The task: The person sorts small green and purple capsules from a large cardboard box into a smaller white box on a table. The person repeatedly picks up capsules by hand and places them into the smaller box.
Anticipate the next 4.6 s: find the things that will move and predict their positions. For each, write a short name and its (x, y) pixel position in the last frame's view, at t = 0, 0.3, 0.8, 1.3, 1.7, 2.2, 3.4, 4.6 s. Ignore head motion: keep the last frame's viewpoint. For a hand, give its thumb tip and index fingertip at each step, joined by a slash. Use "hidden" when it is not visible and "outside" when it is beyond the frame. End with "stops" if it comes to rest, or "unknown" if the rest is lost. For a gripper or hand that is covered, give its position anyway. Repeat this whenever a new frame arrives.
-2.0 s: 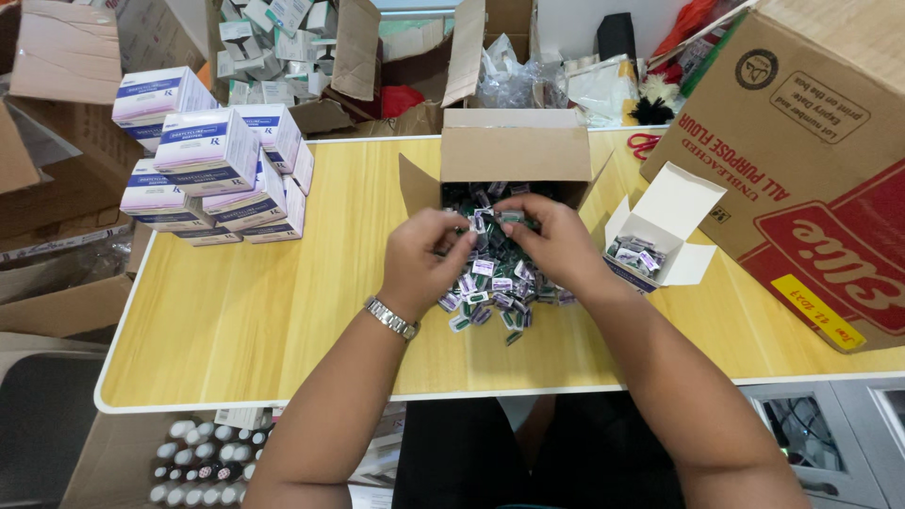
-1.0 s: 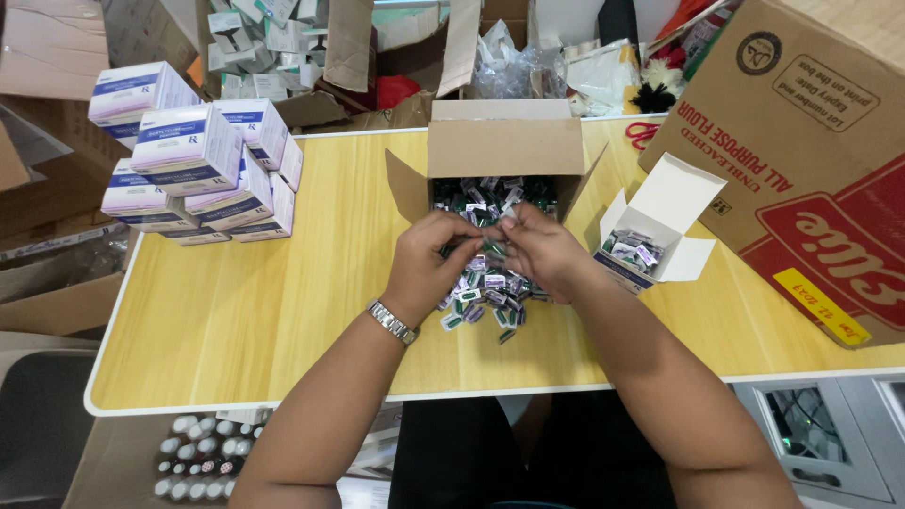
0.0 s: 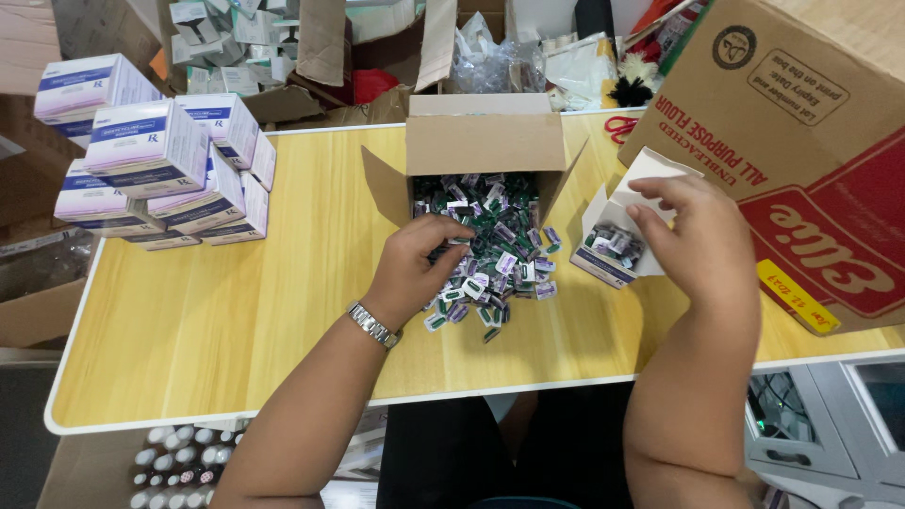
green capsule in blister: hidden hidden hidden (509, 247) (636, 212) hidden hidden hidden
left hand: (466, 250)/(468, 234) (482, 261)/(478, 220) (467, 265)/(471, 247) (476, 284)/(470, 259) (473, 266)/(470, 260) (466, 255)/(470, 235) (482, 294)/(485, 265) (488, 256)/(484, 261)
right hand: (633, 209)/(634, 192) (479, 254)/(478, 236) (518, 278)/(505, 250) (507, 254)/(507, 247) (632, 223)/(641, 214) (504, 252)/(504, 233) (637, 222)/(644, 201) (492, 265)/(492, 248)

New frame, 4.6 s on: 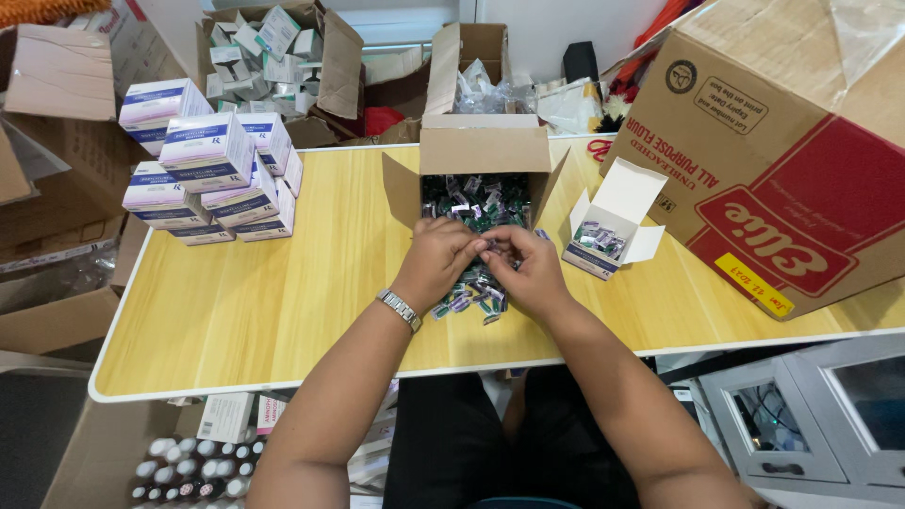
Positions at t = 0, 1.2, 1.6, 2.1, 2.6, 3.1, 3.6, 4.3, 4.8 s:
green capsule in blister: hidden hidden hidden (523, 255) (541, 242) (582, 215) hidden hidden hidden
green capsule in blister: hidden hidden hidden hidden hidden hidden (501, 232) (495, 226) (602, 204)
left hand: (481, 244)/(478, 250) (484, 264)/(479, 257) (483, 264)/(478, 258) (480, 268)/(480, 260) (477, 270)/(477, 263) (486, 297)/(483, 263) (473, 263)/(471, 259) (465, 237)/(459, 235) (465, 240)/(459, 237)
right hand: (486, 255)/(485, 240) (534, 280)/(525, 261) (527, 276)/(521, 259) (522, 271)/(519, 243) (544, 249)/(543, 236) (576, 223)/(585, 210) (502, 247)/(494, 224) (494, 234)/(490, 213) (593, 217)/(593, 188)

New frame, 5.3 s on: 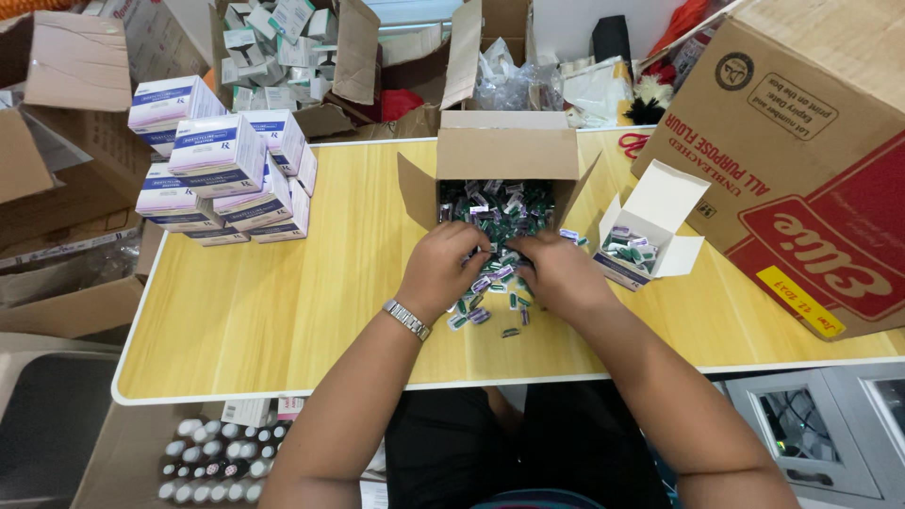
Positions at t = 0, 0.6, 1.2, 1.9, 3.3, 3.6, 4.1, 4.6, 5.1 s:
left hand: (488, 254)/(482, 248) (502, 264)/(495, 240) (486, 252)/(488, 246) (483, 240)/(480, 229) (486, 249)/(485, 235) (489, 250)/(483, 235) (497, 260)/(493, 229) (500, 266)/(485, 233) (485, 248)/(483, 240)
right hand: (513, 269)/(507, 240) (543, 247)/(540, 237) (555, 254)/(557, 229) (495, 248)/(492, 239) (507, 240)/(506, 233) (526, 233)/(525, 229) (600, 243)/(632, 217) (529, 241)/(527, 227) (597, 242)/(607, 222)

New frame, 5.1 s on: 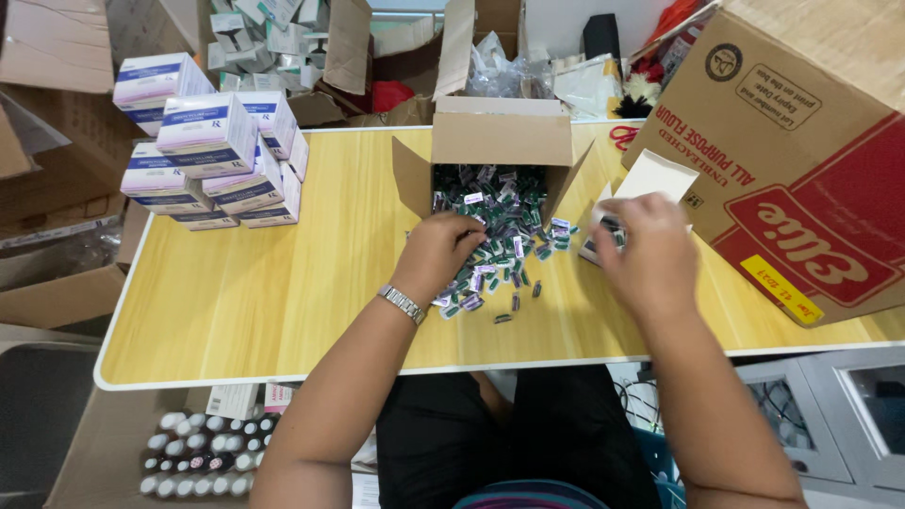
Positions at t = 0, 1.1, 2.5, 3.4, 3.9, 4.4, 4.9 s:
green capsule in blister: hidden hidden (517, 292) (589, 246) hidden hidden hidden
left hand: (480, 238)/(479, 230) (464, 242)/(471, 224) (482, 259)/(485, 250) (486, 260)/(489, 255) (494, 261)/(495, 247) (490, 255)/(497, 237) (506, 284)/(502, 250)
right hand: (592, 231)/(601, 211) (459, 264)/(465, 226) (516, 310)/(514, 275) (602, 244)/(608, 231) (554, 248)/(553, 238) (516, 266)/(515, 240) (527, 259)/(527, 251)

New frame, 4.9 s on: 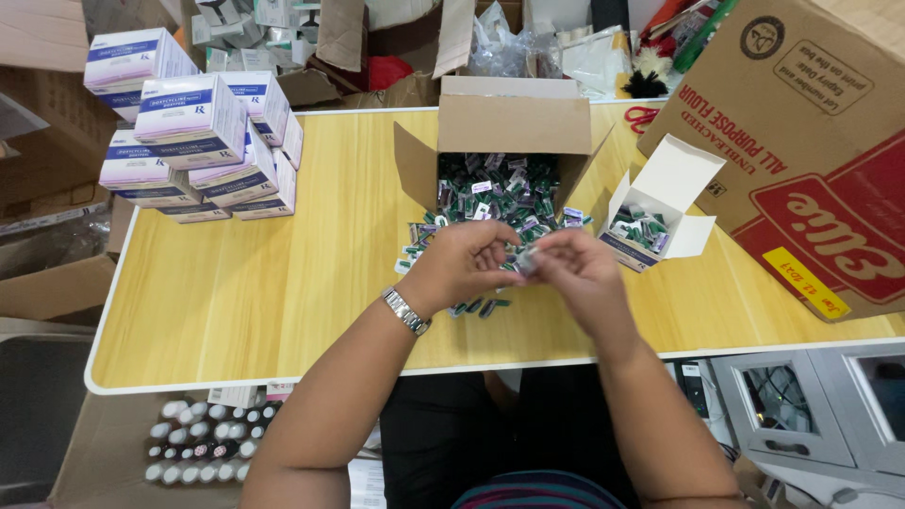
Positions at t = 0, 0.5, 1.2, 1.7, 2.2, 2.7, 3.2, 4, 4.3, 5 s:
green capsule in blister: hidden hidden (518, 258) (678, 196) hidden hidden hidden hidden hidden hidden
left hand: (520, 284)/(515, 247) (501, 271)/(502, 259) (510, 253)/(508, 248) (514, 267)/(513, 249) (506, 286)/(504, 254) (492, 264)/(495, 248) (485, 241)/(485, 231) (489, 237)/(487, 227) (494, 237)/(493, 230) (518, 267)/(512, 251)
right hand: (542, 256)/(541, 247) (590, 231)/(591, 218) (526, 263)/(527, 247) (676, 205)/(683, 187) (534, 252)/(562, 223) (528, 260)/(528, 242) (504, 236)/(496, 218) (556, 220)/(554, 205) (664, 205)/(668, 193) (520, 261)/(514, 248)

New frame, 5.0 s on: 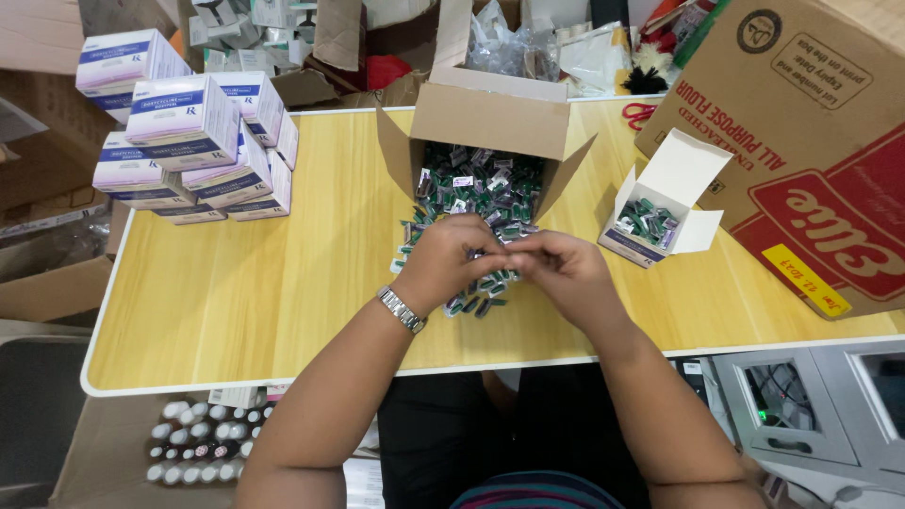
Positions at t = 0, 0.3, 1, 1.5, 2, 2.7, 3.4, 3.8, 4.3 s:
green capsule in blister: hidden hidden (565, 295) (547, 289) (560, 292) (555, 292) (560, 242) hidden hidden
left hand: (512, 265)/(507, 249) (507, 268)/(508, 248) (501, 259)/(502, 245) (499, 260)/(498, 252) (494, 261)/(495, 251) (487, 252)/(485, 243) (502, 275)/(511, 249) (490, 259)/(494, 252) (502, 262)/(501, 257)
right hand: (515, 259)/(509, 246) (587, 248)/(580, 239) (660, 211)/(671, 180) (547, 291)/(554, 285) (577, 290)/(571, 283) (562, 296)/(559, 277) (567, 254)/(568, 234) (524, 245)/(525, 242) (544, 239)/(545, 236)

